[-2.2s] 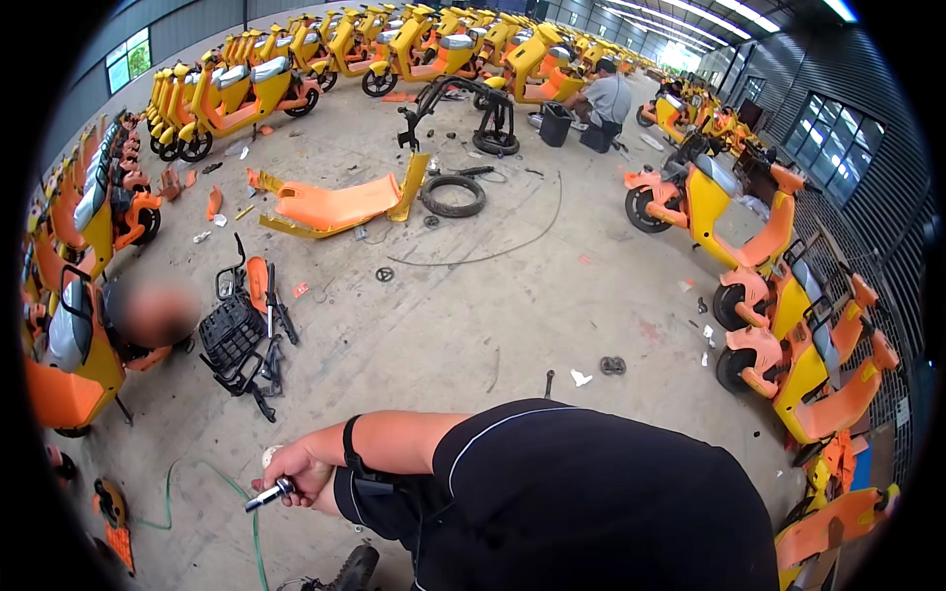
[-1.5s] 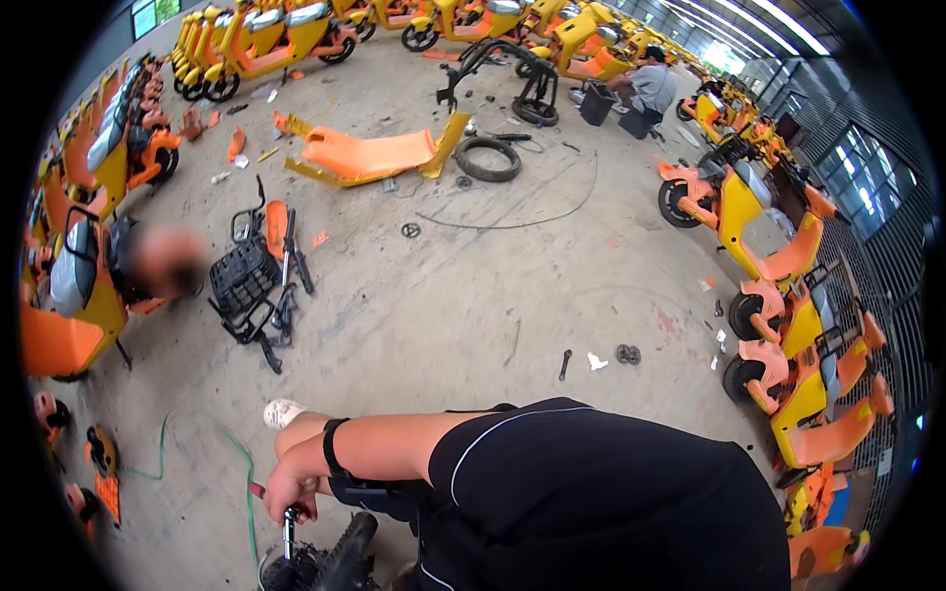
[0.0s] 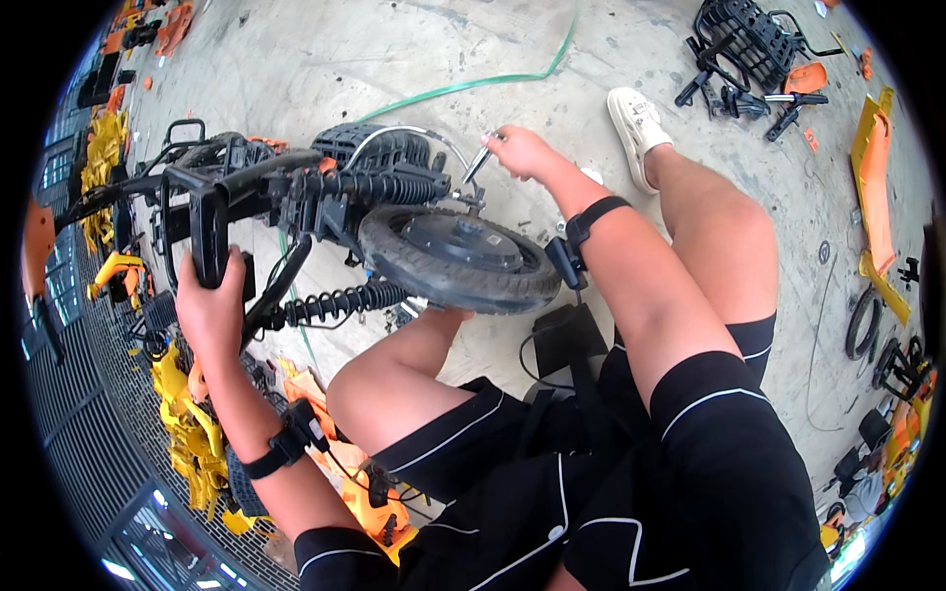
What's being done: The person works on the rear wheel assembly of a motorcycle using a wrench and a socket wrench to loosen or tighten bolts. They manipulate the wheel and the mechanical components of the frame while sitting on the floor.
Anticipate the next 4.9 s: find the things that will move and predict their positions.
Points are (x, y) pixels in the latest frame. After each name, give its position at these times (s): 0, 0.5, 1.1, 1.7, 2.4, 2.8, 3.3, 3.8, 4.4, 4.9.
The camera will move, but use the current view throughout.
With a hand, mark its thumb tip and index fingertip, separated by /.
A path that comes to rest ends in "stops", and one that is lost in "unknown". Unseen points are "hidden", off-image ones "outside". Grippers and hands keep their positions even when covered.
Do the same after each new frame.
ratchet socket wrench with red handle: (482, 157) (461, 167) (510, 162) (504, 167) (463, 165) (462, 162) (466, 166) stops
right hand: (478, 139)/(493, 146) (458, 144)/(482, 158) (462, 159)/(464, 154) (457, 149)/(468, 151) (451, 141)/(452, 148) (453, 139)/(454, 143) (466, 121)/(464, 137) (448, 142)/(473, 153) (445, 140)/(468, 147) (427, 147)/(463, 153)

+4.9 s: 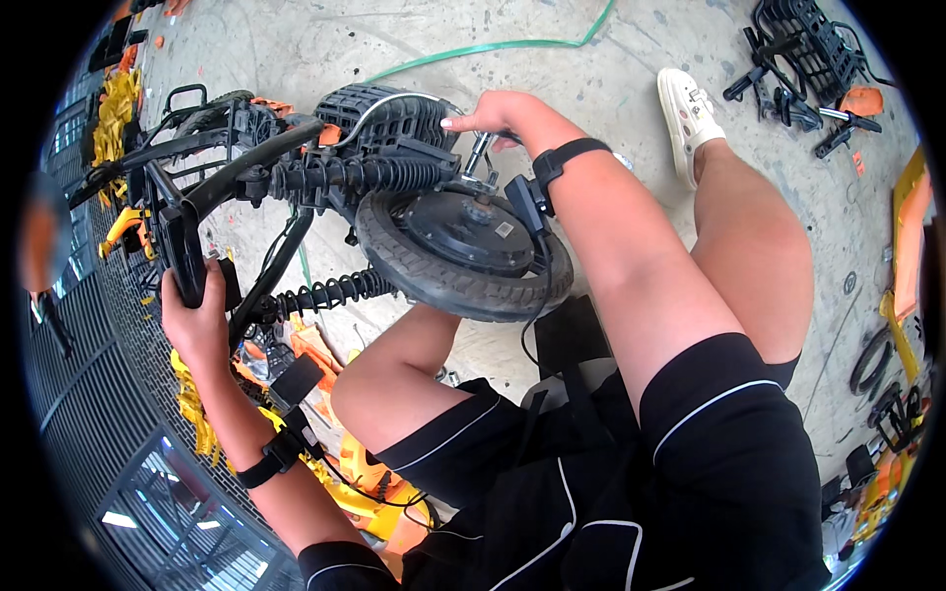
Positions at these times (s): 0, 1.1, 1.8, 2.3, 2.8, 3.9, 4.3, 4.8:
ratchet socket wrench with red handle: (480, 146) (512, 139) (488, 140) (490, 132) (490, 141) (486, 141) (484, 137) (482, 151)
right hand: (439, 121)/(481, 124) (465, 113)/(475, 111) (478, 111)/(501, 114) (487, 108)/(487, 107) (485, 100)/(501, 110) (481, 107)/(499, 105) (480, 113)/(490, 110) (492, 121)/(503, 118)

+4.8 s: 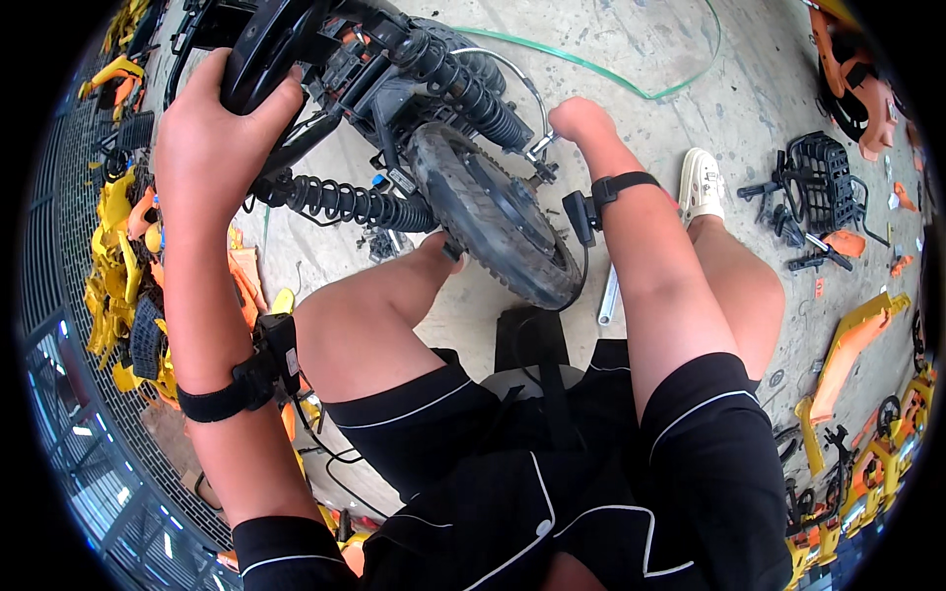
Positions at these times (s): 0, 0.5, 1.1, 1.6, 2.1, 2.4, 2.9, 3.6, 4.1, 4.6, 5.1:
ratchet socket wrench with red handle: (545, 140) (557, 130) (577, 143) (577, 143) (577, 143) (577, 143) (603, 173) (594, 153) (549, 129) stops
left hand: (300, 74)/(255, 77) (299, 71)/(253, 75) (247, 82)/(216, 70) unknown
right hand: (561, 120)/(566, 123) (561, 104)/(562, 105) (577, 70)/(591, 70) (793, 410)/(791, 389) (762, 348)/(745, 302) (756, 367)/(740, 326) (641, 249)/(641, 231) (599, 127)/(599, 128) (563, 112)/(569, 118) (554, 112)/(570, 124) (559, 115)/(572, 127)

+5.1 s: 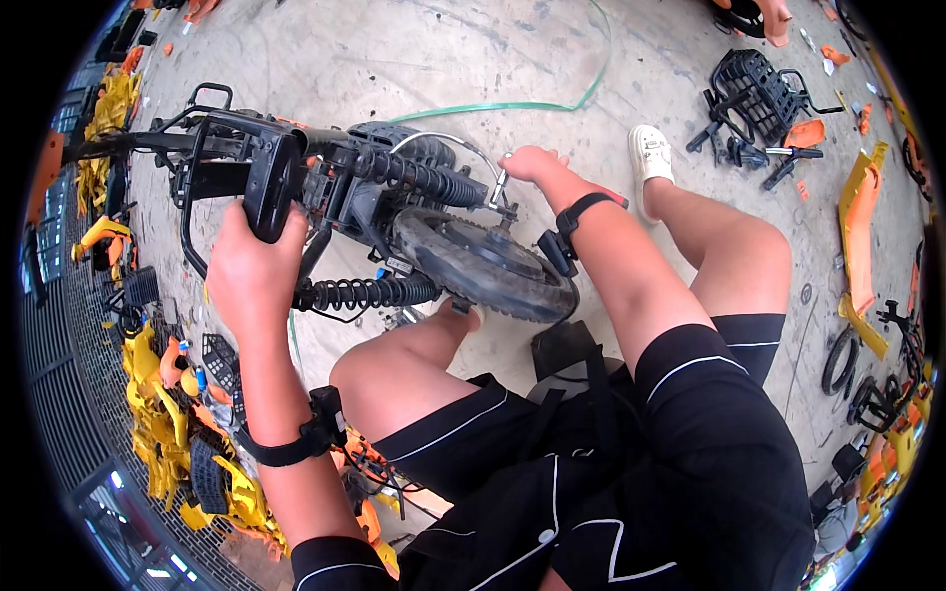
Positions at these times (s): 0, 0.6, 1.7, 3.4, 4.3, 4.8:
right hand: (501, 162)/(517, 167) (503, 155)/(503, 158) (496, 158)/(499, 160) (491, 172)/(511, 170) (497, 160)/(503, 159) (492, 164)/(499, 162)

